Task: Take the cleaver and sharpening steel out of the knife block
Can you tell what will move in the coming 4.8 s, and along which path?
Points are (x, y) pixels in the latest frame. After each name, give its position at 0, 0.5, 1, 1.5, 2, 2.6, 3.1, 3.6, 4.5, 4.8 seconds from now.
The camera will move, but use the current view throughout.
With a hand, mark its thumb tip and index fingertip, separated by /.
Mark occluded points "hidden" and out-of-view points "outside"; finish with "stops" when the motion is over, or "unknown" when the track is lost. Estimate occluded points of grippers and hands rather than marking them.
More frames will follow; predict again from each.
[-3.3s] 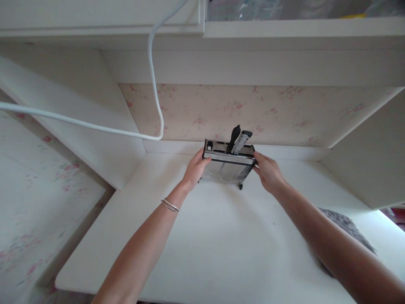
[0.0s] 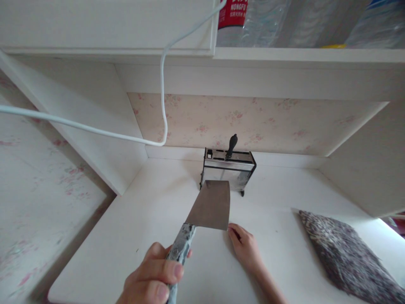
cleaver with marbled grey handle: hidden hidden (170, 222) (152, 211) (149, 211) (151, 209) stops
sharpening steel with black handle: (230, 152) (230, 152) (230, 152) (230, 152) (230, 152) (230, 152) (230, 149) (232, 143) (249, 151) (196, 218)
right hand: (230, 229)/(226, 228) (229, 229)/(226, 228) (229, 229)/(225, 228) (229, 229)/(225, 228) (229, 229)/(225, 228) (228, 227)/(224, 227) (228, 150)/(238, 144) (227, 129)/(236, 138) (255, 164)/(253, 145) (206, 245)/(190, 238)

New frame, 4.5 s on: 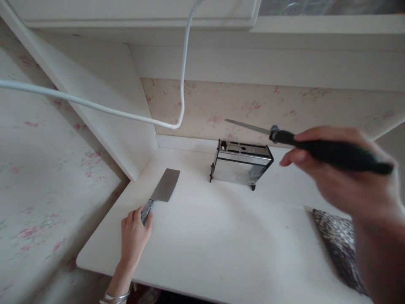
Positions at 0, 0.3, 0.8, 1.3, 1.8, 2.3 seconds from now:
sharpening steel with black handle: (291, 139) (217, 206) (181, 213) (175, 211) stops
right hand: (291, 155)/(293, 134) (226, 233)/(211, 225) (183, 231)/(178, 228) (175, 233)/(169, 225) stops

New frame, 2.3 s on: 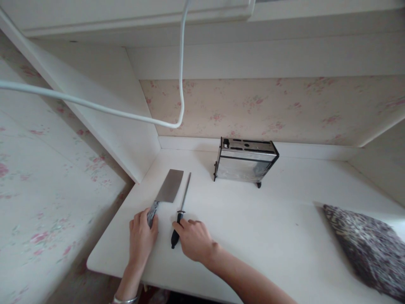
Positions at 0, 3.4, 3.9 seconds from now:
grey-brown patterned cloth: (367, 248) (375, 243) (250, 208)
left hand: (156, 216)/(151, 209) (226, 234)/(225, 238) (226, 250)/(226, 256)
right hand: (183, 235)/(176, 228) (354, 253)/(363, 239) (242, 209)/(243, 203)

